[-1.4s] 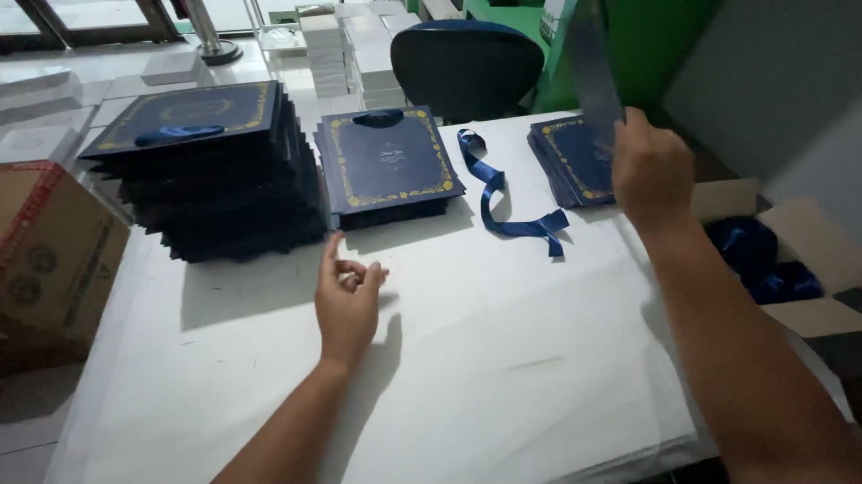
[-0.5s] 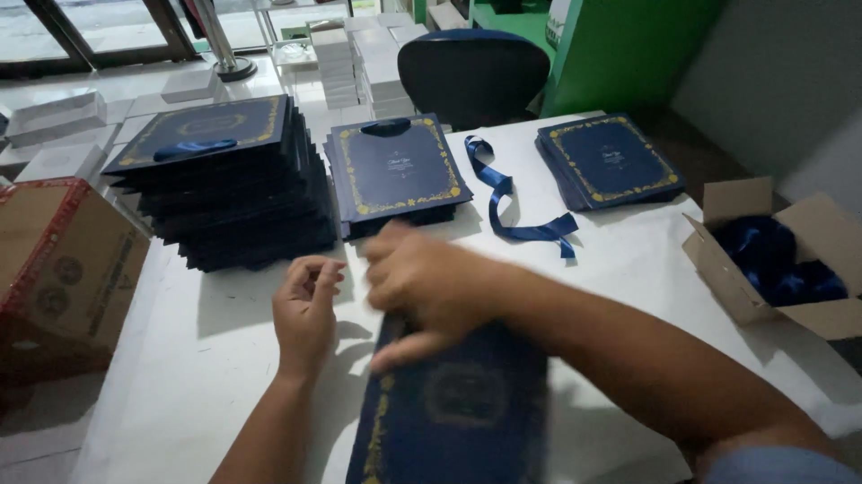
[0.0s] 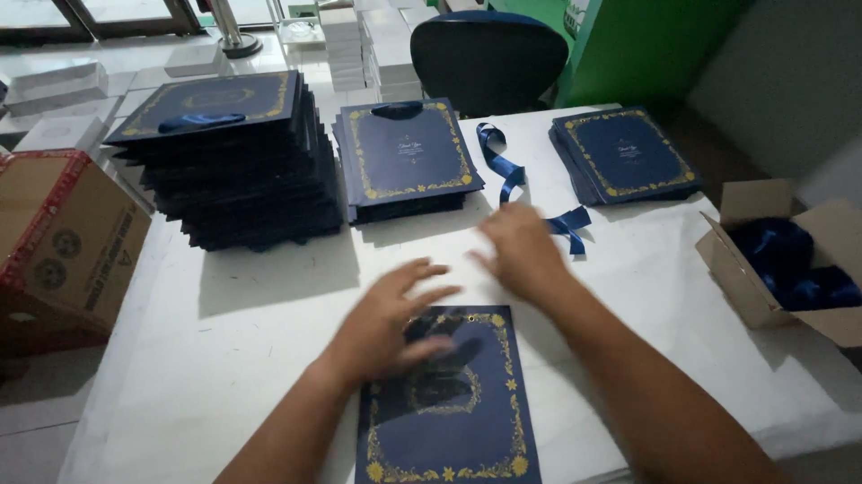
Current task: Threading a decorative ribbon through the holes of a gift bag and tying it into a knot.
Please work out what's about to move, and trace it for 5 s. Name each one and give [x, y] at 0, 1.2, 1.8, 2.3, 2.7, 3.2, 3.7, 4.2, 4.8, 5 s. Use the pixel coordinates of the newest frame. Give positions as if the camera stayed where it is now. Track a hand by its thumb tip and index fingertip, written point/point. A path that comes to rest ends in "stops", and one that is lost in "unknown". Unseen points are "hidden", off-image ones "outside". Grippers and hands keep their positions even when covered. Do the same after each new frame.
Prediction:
navy gift bag with gold floral border: [444, 397] [437, 379] [432, 373] stops
blue satin ribbon: [545, 225] [498, 259] [493, 265] [507, 265] [521, 263] [522, 263] [516, 260] [520, 265] [530, 275] [529, 273]
left hand: [454, 346]/[461, 288] [468, 370]/[448, 249] [418, 290]/[417, 303] [426, 286]/[422, 286] [415, 278]/[413, 272] [416, 277]/[416, 271] [420, 276]/[421, 270] [418, 282]/[425, 271] [420, 284]/[423, 274] [416, 283]/[421, 266]
right hand: [472, 255]/[481, 238] [472, 337]/[455, 334] [586, 228]/[598, 219] [411, 291]/[403, 253] [443, 270]/[440, 268] [431, 285]/[427, 255] [429, 279]/[427, 278] [430, 280]/[422, 278] [425, 274]/[423, 272] [428, 276]/[427, 272]

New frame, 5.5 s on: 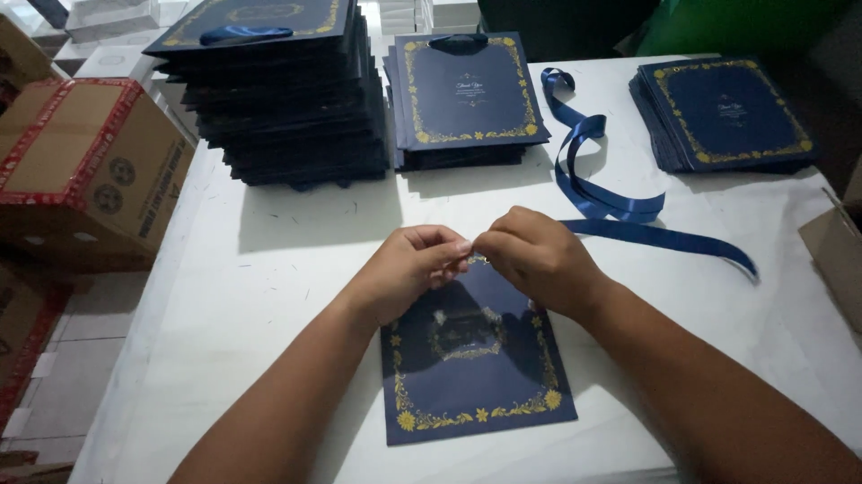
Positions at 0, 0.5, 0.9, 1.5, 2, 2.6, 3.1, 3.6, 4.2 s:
navy gift bag with gold floral border: [473, 343] [473, 343] [469, 369] [478, 342] [484, 345] [482, 349] [495, 369] [494, 373] [493, 379]
blue satin ribbon: [622, 231] [619, 228] [619, 236] [617, 224] [609, 223] [611, 225] [595, 234] [517, 265] [399, 219]
left hand: [466, 246]/[473, 250] [482, 247]/[478, 224] [472, 277]/[463, 261] [458, 260]/[451, 248] [464, 273]/[460, 253] [460, 263]/[461, 251] [433, 243]/[435, 227] [481, 283]/[478, 253] [341, 152]/[367, 150]
right hand: [480, 244]/[478, 246] [491, 232]/[489, 232] [479, 259]/[481, 260] [480, 252]/[482, 252] [475, 264]/[476, 257] [471, 269]/[471, 267] [456, 289]/[477, 251] [511, 287]/[490, 233] [439, 267]/[426, 231]

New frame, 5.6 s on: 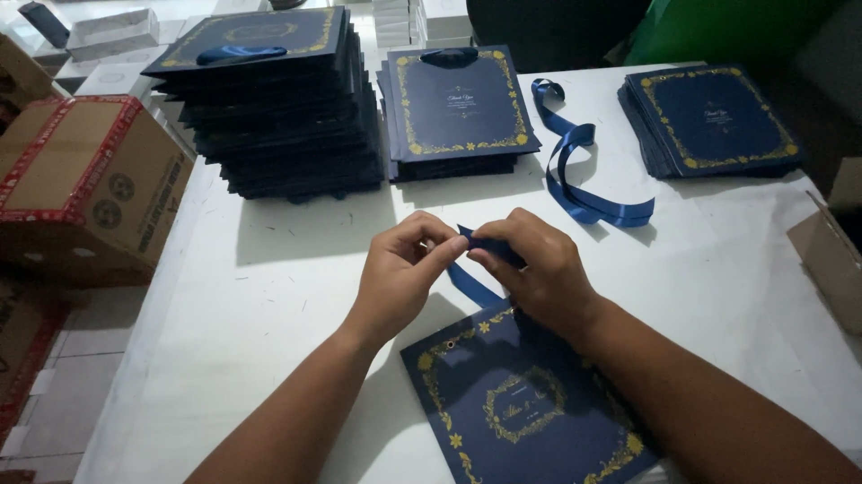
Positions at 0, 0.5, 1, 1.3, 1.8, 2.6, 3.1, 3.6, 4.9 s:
navy gift bag with gold floral border: [523, 401] [523, 401] [523, 401] [523, 401] [523, 401] [523, 401] [523, 401] [523, 401] [507, 310]
blue satin ribbon: [474, 282] [472, 285] [474, 282] [473, 282] [472, 285] [473, 287] [476, 286] [476, 285] [468, 223]
left hand: [466, 239]/[467, 244] [466, 244]/[465, 242] [459, 239]/[465, 238] [463, 247]/[468, 235] [466, 248]/[469, 237] [457, 254]/[465, 245] [461, 260]/[469, 250] [461, 248]/[467, 252] [446, 277]/[444, 280]
right hand: [472, 248]/[472, 234] [473, 254]/[475, 239] [485, 251]/[485, 215] [481, 251]/[473, 231] [479, 247]/[470, 243] [475, 248]/[462, 247] [467, 246]/[464, 244] [469, 247]/[466, 244] [464, 287]/[471, 285]

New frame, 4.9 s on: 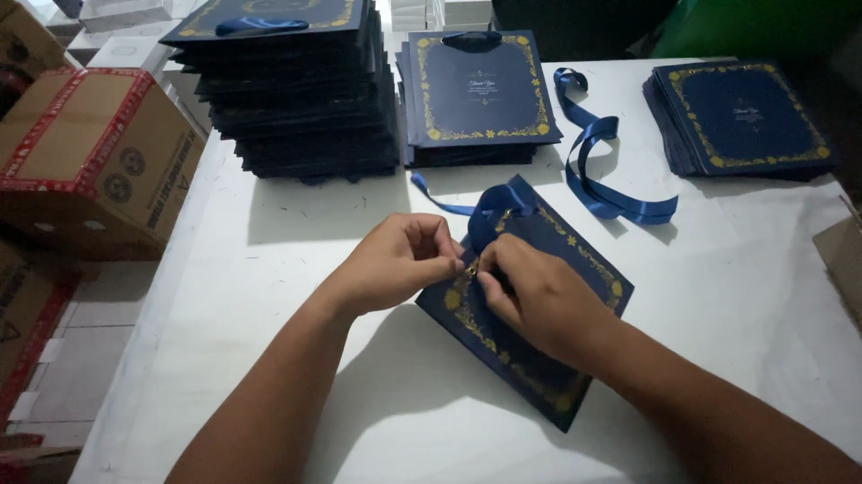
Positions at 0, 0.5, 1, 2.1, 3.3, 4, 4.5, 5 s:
navy gift bag with gold floral border: [525, 302] [530, 309] [528, 308] [528, 307] [524, 360] [517, 384] [518, 373] [506, 383]
blue satin ribbon: [488, 212] [496, 211] [495, 210] [495, 211] [491, 276] [487, 307] stops
left hand: [462, 267]/[460, 269] [463, 272]/[476, 270] [469, 273]/[476, 266] [470, 274]/[475, 266] [382, 208]/[377, 182] [454, 266]/[437, 268] [447, 256]/[437, 261] [450, 255]/[439, 262]
right hand: [480, 277]/[487, 276] [484, 274]/[489, 273] [484, 276]/[487, 276] [485, 272]/[485, 272] [538, 234]/[521, 216] [498, 258]/[506, 259] [502, 237]/[523, 244] [499, 264]/[507, 262]

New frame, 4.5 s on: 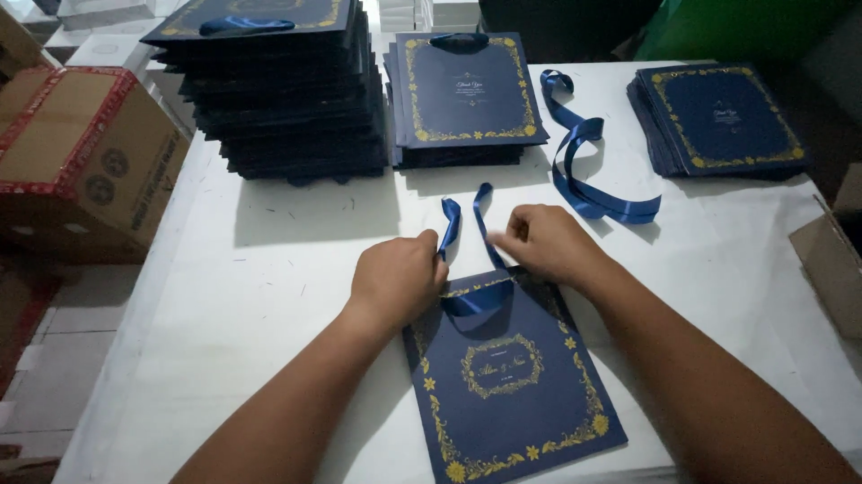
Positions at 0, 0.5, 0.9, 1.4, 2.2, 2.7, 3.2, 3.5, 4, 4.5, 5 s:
navy gift bag with gold floral border: [508, 372] [496, 382] [502, 389] [497, 385] [499, 379] [499, 379] [499, 379] [499, 379] [499, 379] [489, 369] [462, 345]
blue satin ribbon: [477, 301] [476, 307] [473, 302] [470, 283] [474, 255] [475, 254] [475, 249] [473, 250] [470, 250] [450, 237] [447, 230]
left hand: [436, 257]/[426, 262] [439, 256]/[429, 262] [441, 246]/[428, 245] [440, 193]/[435, 198] [451, 193]/[456, 189] [469, 187]/[468, 188] [442, 194]/[453, 169] [461, 219]/[466, 195] [456, 192]/[455, 198] [434, 159]/[439, 176] [419, 152]/[431, 154]
right hand: [491, 237]/[512, 244] [488, 263]/[496, 262] [481, 247]/[493, 248] [453, 226]/[468, 211] [461, 197]/[452, 199] [461, 193]/[468, 179] [469, 199]/[455, 201] [459, 210]/[449, 216] [455, 211]/[451, 198] [450, 230]/[445, 218] [445, 222]/[450, 203]

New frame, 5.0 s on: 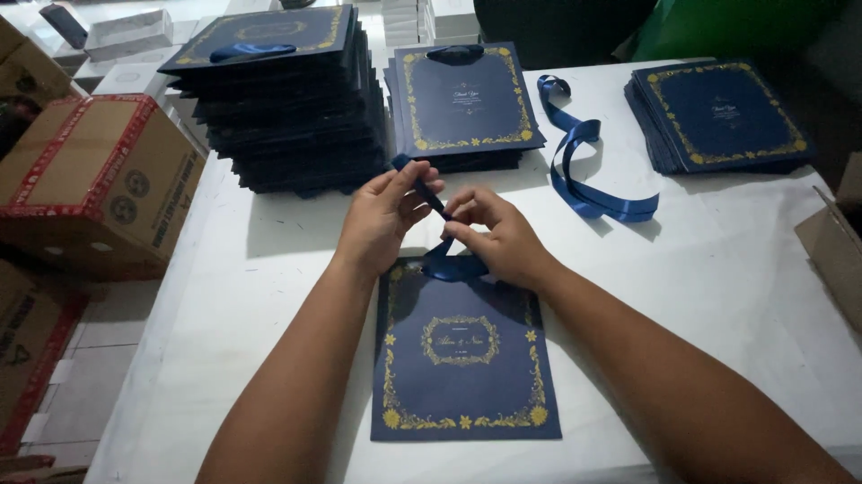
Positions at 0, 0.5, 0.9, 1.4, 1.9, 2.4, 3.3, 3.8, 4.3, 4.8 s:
navy gift bag with gold floral border: [463, 346] [462, 343] [453, 310] [460, 293] [465, 299] [463, 307] [451, 319] [452, 321] [457, 319] [460, 316]
blue satin ribbon: [446, 235] [445, 227] [442, 210] [461, 205] [456, 221] [456, 212] [450, 212] [457, 212] [466, 212] [472, 208]
left hand: [416, 162]/[428, 163] [414, 160]/[423, 164] [419, 162]/[419, 171] [452, 208]/[422, 151] [448, 216]/[450, 168] [440, 223]/[400, 148] [446, 221]/[412, 110] [448, 214]/[417, 115] [467, 198]/[401, 112] [481, 207]/[477, 185]
right hand: [444, 228]/[448, 209] [449, 232]/[451, 223] [454, 219]/[458, 226] [464, 212]/[469, 223] [464, 214]/[464, 229] [458, 221]/[459, 222] [462, 213]/[461, 225] [459, 211]/[462, 227] [471, 199]/[466, 188] [482, 202]/[483, 192]

